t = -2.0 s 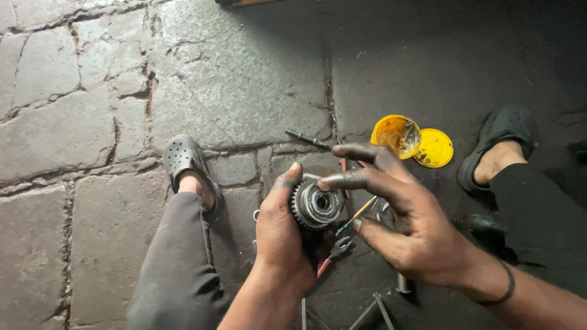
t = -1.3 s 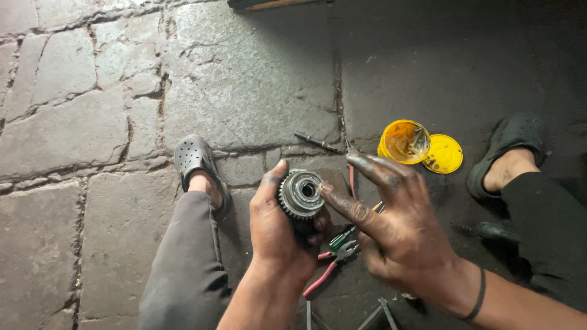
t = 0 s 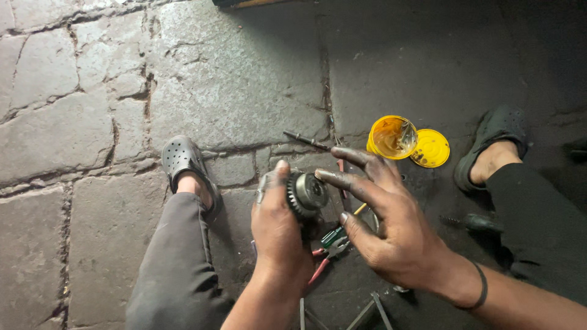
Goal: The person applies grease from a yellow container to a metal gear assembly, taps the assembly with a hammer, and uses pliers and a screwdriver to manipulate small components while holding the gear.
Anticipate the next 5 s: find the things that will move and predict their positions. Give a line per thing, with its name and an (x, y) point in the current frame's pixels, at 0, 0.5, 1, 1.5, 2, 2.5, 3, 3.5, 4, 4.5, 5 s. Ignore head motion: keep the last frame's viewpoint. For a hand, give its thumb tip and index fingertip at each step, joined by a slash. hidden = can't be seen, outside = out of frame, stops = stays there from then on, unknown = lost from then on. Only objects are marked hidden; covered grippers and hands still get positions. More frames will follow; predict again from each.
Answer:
metal gear assembly: (304, 195) (301, 197) (299, 200) (296, 201) (294, 204) (311, 204) (314, 209) (315, 208) (315, 204) (317, 202) (322, 198)
left hand: (280, 166)/(296, 178) (279, 168)/(293, 181) (279, 168)/(302, 189) (272, 170)/(293, 189) (280, 172)/(292, 184) (306, 174)/(310, 185) (313, 177)/(318, 188) (316, 177)/(320, 190) (316, 175)/(320, 186) (316, 174)/(320, 184) (317, 172)/(323, 181)
right hand: (346, 220)/(322, 173) (355, 228)/(314, 198) (355, 211)/(313, 180) (359, 217)/(322, 175) (339, 231)/(337, 174) (338, 231)/(330, 192) (337, 248)/(337, 198) (334, 237)/(344, 200) (335, 237)/(348, 191) (333, 230)/(342, 194) (336, 221)/(341, 183)

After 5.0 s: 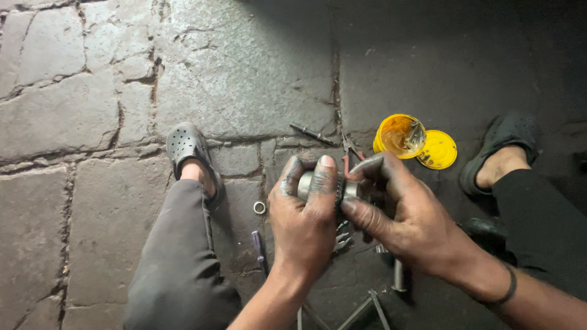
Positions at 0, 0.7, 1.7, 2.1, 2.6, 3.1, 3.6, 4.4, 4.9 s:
right hand: (345, 214)/(351, 176) (352, 231)/(355, 185) (352, 232)/(353, 184) (350, 232)/(353, 187) (351, 210)/(355, 176) (343, 215)/(349, 188) (346, 221)/(350, 194) (343, 222)/(352, 185) (347, 211)/(348, 186)

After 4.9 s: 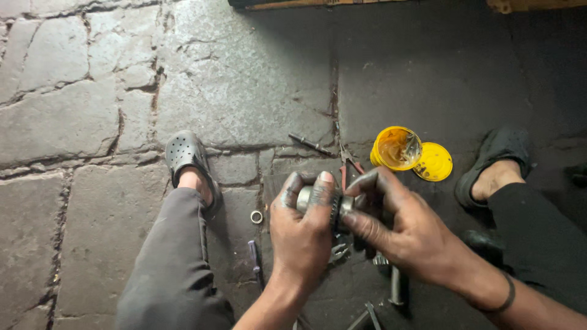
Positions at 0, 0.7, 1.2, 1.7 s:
metal gear assembly: (329, 205) (339, 195) (347, 184) (336, 199)
left hand: (327, 179)/(330, 192) (328, 174)/(332, 181) (335, 168)/(338, 175) (328, 175)/(332, 185)
right hand: (348, 222)/(349, 197) (371, 202)/(362, 194) (383, 190)/(380, 177) (359, 204)/(356, 188)

